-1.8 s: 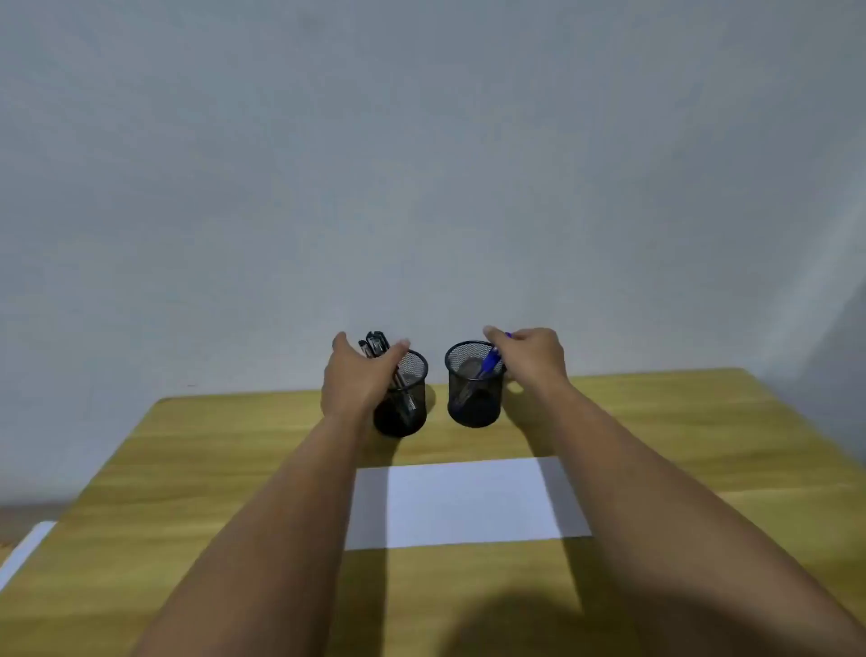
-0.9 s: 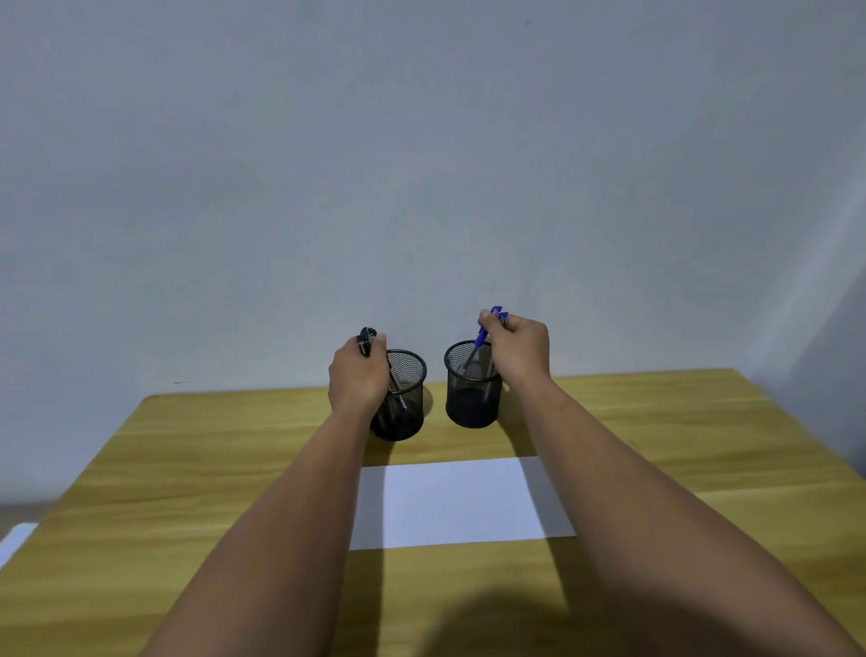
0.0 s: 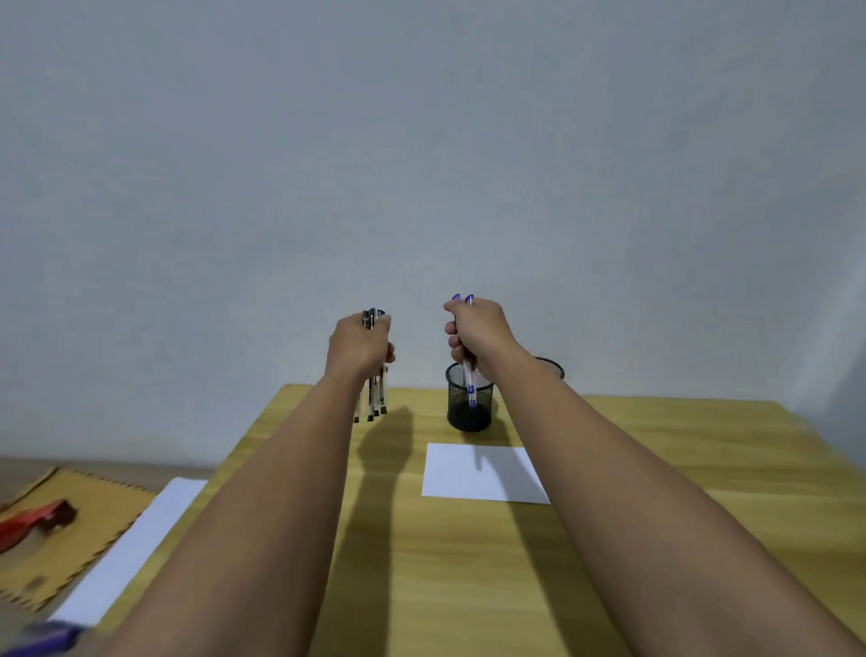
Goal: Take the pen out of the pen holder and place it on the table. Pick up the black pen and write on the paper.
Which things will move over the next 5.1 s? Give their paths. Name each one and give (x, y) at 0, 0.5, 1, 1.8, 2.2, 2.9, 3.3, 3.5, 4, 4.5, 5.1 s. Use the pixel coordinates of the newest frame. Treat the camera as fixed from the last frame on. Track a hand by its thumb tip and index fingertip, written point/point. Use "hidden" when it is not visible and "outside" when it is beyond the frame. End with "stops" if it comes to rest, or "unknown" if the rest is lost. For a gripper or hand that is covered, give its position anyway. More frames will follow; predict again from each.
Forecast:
bunch of black pens: (372, 364) (347, 456) (347, 459) (344, 461) (346, 458) stops
black pen: (499, 357) (432, 403) (373, 444) (369, 451) (376, 421) (492, 392) (508, 381) (584, 365) (547, 396) (549, 436) (527, 442)
blue pen: (471, 352) (407, 449) (388, 454) (396, 460) stops
blue pen: (464, 347) (384, 436) (380, 443) (378, 444) (386, 438) stops
black pen cap: hidden hidden hidden hidden (372, 391) (462, 394) (487, 394) (443, 411) (437, 429) (452, 436) (446, 435)
left hand: (382, 318)/(389, 333) (362, 416)/(347, 430) (352, 426)/(344, 427) (354, 422)/(351, 418) (358, 418)/(348, 411) (451, 401)/(456, 397) (482, 401)/(471, 424) (440, 421)/(436, 437) (424, 431)/(419, 433) (440, 445)/(441, 440) (472, 493)/(463, 466)
right hand: (455, 314)/(451, 313) (383, 416)/(386, 421) (389, 416)/(392, 412) (367, 423)/(378, 412) (365, 405)/(383, 405) (488, 388)/(483, 392) (501, 380)/(498, 385) (569, 371)/(568, 370) (528, 391)/(529, 400) (528, 431)/(529, 437) (504, 425)/(505, 444)

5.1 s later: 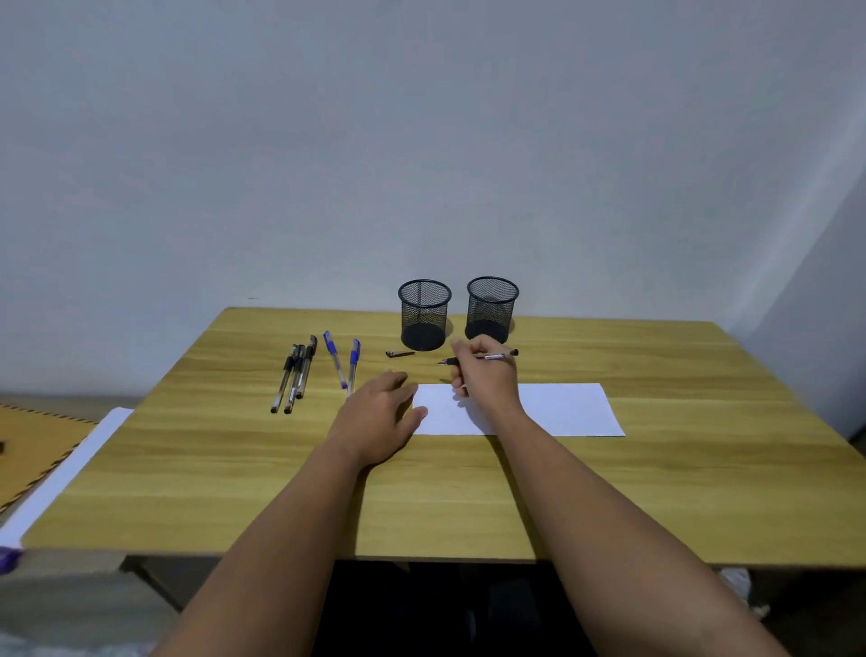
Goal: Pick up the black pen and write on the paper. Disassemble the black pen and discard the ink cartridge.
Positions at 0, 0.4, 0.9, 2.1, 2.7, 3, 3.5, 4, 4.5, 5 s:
black pen: (479, 358) (454, 365) (449, 369) (448, 368) (452, 366) (452, 366) (472, 358) (476, 356) (489, 308) (469, 320)
left hand: (422, 407)/(415, 383) (419, 410)/(411, 386) (418, 408)/(409, 381) (418, 409)/(410, 382) (418, 410)/(410, 383) (417, 410)/(410, 384) (416, 409)/(411, 382) (416, 409)/(411, 381) (397, 369)/(396, 345) (400, 353)/(401, 349)
right hand: (457, 341)/(457, 359) (425, 343)/(427, 378) (424, 365)/(433, 388) (431, 368)/(438, 386) (437, 363)/(443, 386) (437, 365)/(445, 384) (453, 359)/(454, 375) (454, 353)/(452, 370) (493, 299)/(496, 307) (474, 332)/(471, 324)

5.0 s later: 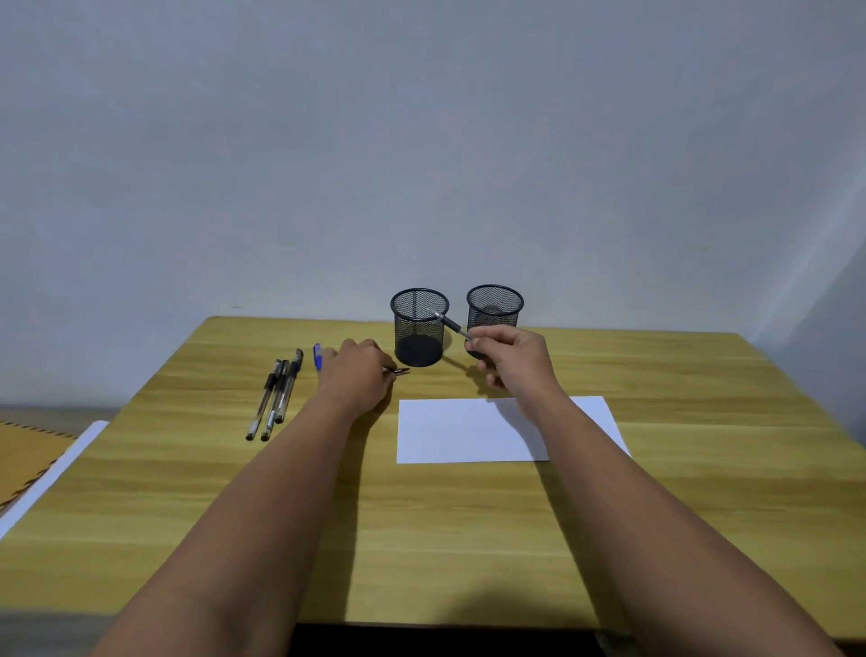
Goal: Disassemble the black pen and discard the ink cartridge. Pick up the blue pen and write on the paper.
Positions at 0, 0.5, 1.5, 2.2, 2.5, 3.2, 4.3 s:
black pen: (467, 335) (439, 354) (446, 356) (442, 367) (491, 349) outside hidden
black pen cap: (398, 370) (374, 336) (386, 344) (407, 362) (462, 327) outside hidden
left hand: (392, 369)/(394, 364) (365, 349)/(374, 343) (367, 344)/(387, 348) (387, 362)/(396, 367) (440, 318)/(448, 319) (860, 530)/(828, 492) (826, 519)/(767, 482)
right hand: (473, 348)/(470, 339) (444, 359)/(442, 354) (453, 361)/(449, 356) (446, 375)/(442, 371) (493, 359)/(488, 353) outside outside

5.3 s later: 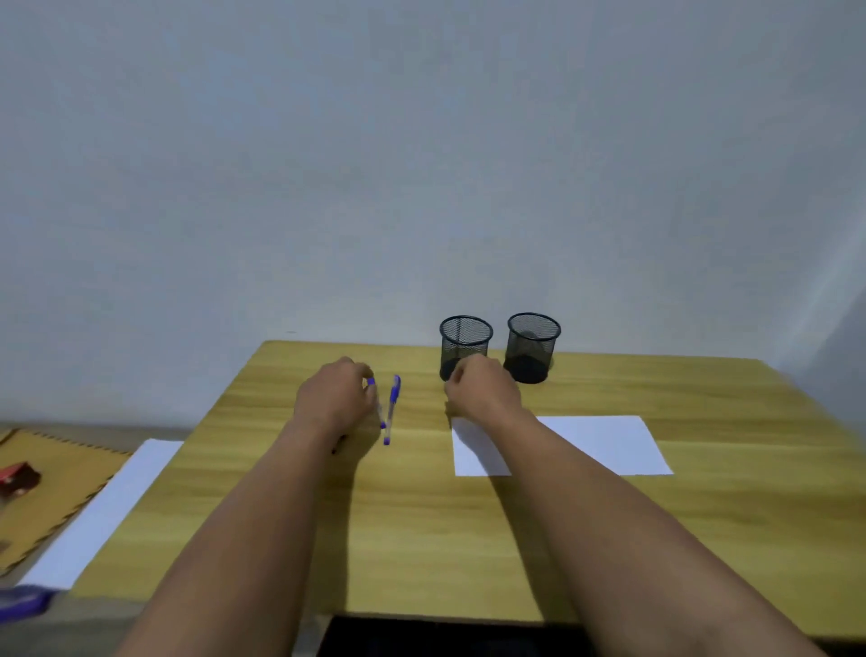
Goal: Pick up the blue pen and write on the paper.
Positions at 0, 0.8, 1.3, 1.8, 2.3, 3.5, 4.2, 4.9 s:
blue pen: (391, 409) (408, 378) (524, 317) (651, 286) (563, 354) (513, 406) stops
blue pen cap: (396, 383) (382, 374) (486, 331) (416, 374) (430, 399) stops
left hand: (371, 383)/(371, 376) (385, 377)/(397, 352) (482, 343)/(481, 340) (415, 382)/(410, 399) (420, 392)/(414, 396) (464, 451)/(452, 415) stops
right hand: (452, 386)/(452, 388) (406, 381)/(408, 387) (508, 309)/(495, 325) (639, 283)/(623, 290) (544, 347)/(537, 356) (475, 400)/(488, 423) (478, 403)/(489, 425) (489, 400)/(501, 424)

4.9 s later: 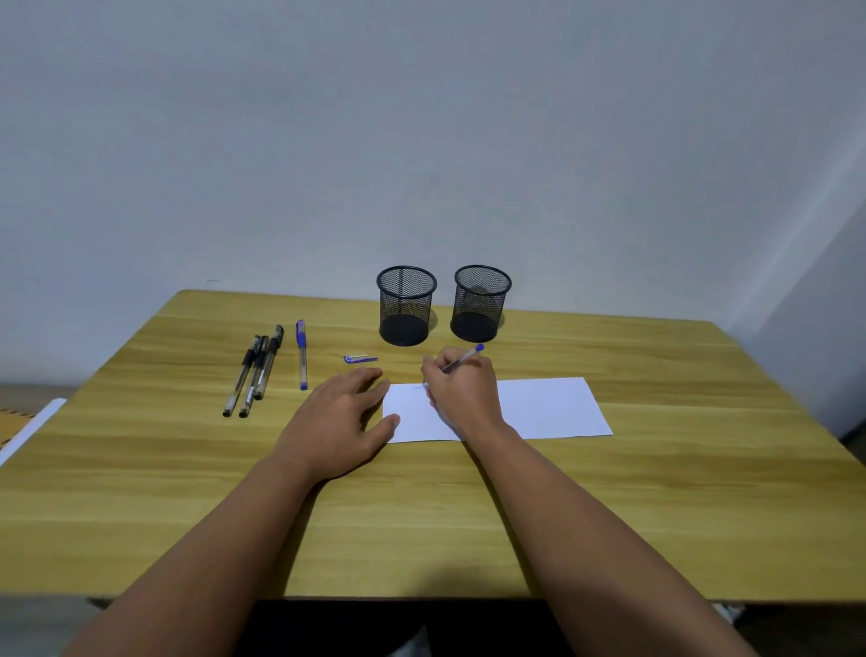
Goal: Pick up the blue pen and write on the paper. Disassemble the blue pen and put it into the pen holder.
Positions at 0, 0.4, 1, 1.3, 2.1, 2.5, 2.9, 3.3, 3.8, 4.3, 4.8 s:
blue pen: (455, 364) (456, 363) (511, 317) (490, 318) (451, 353) (453, 356) (469, 340) (516, 237) (497, 254) (453, 260) (464, 270)
blue pen cap: (360, 359) (360, 359) (364, 361) (366, 362) (390, 348) (408, 351) (431, 326) (507, 195) (496, 222) (448, 233) (463, 245)
left hand: (395, 417)/(387, 382) (394, 417)/(387, 382) (383, 384)/(381, 362) (361, 360)/(361, 355) (376, 346)/(385, 348) (394, 350)/(402, 347) (421, 324)/(424, 321) (452, 274)/(438, 240) (494, 306)/(460, 277) (465, 282)/(430, 265) (366, 260)/(353, 245)
right hand: (427, 359)/(439, 386) (434, 359)/(445, 386) (517, 289)/(481, 304) (483, 303)/(480, 316) (448, 354)/(449, 350) (447, 357)/(449, 353) (460, 344)/(461, 341) (513, 254)/(513, 253) (492, 262)/(496, 254) (460, 238)/(458, 234) (424, 235)/(416, 238)

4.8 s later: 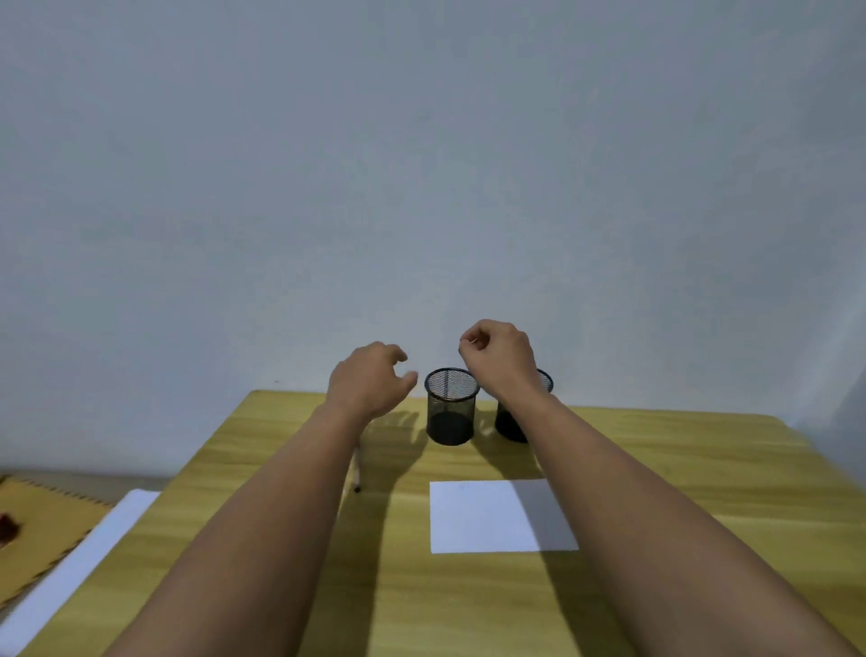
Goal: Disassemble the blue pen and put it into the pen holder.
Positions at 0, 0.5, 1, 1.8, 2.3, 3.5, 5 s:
blue pen: (506, 379) (519, 391) stops
blue pen: (357, 469) (357, 469) (400, 409) (510, 383) (581, 393) (520, 469) (518, 468)
blue pen cap: (502, 349) (517, 359) stops
blue pen cap: (352, 428) (352, 428) (366, 415) (483, 400) (414, 457) (421, 470) (421, 470)
left hand: (416, 369)/(404, 355) (320, 450)/(321, 438) (355, 417)/(364, 407) (476, 409)/(470, 430) (399, 459)/(403, 461) (454, 532)/(436, 482) (454, 532)/(435, 484)
right hand: (467, 345)/(460, 348) (349, 461)/(366, 452) (402, 406)/(408, 412) (513, 366)/(493, 385) (558, 382)/(559, 391) (482, 462)/(493, 487) (493, 464)/(505, 489)

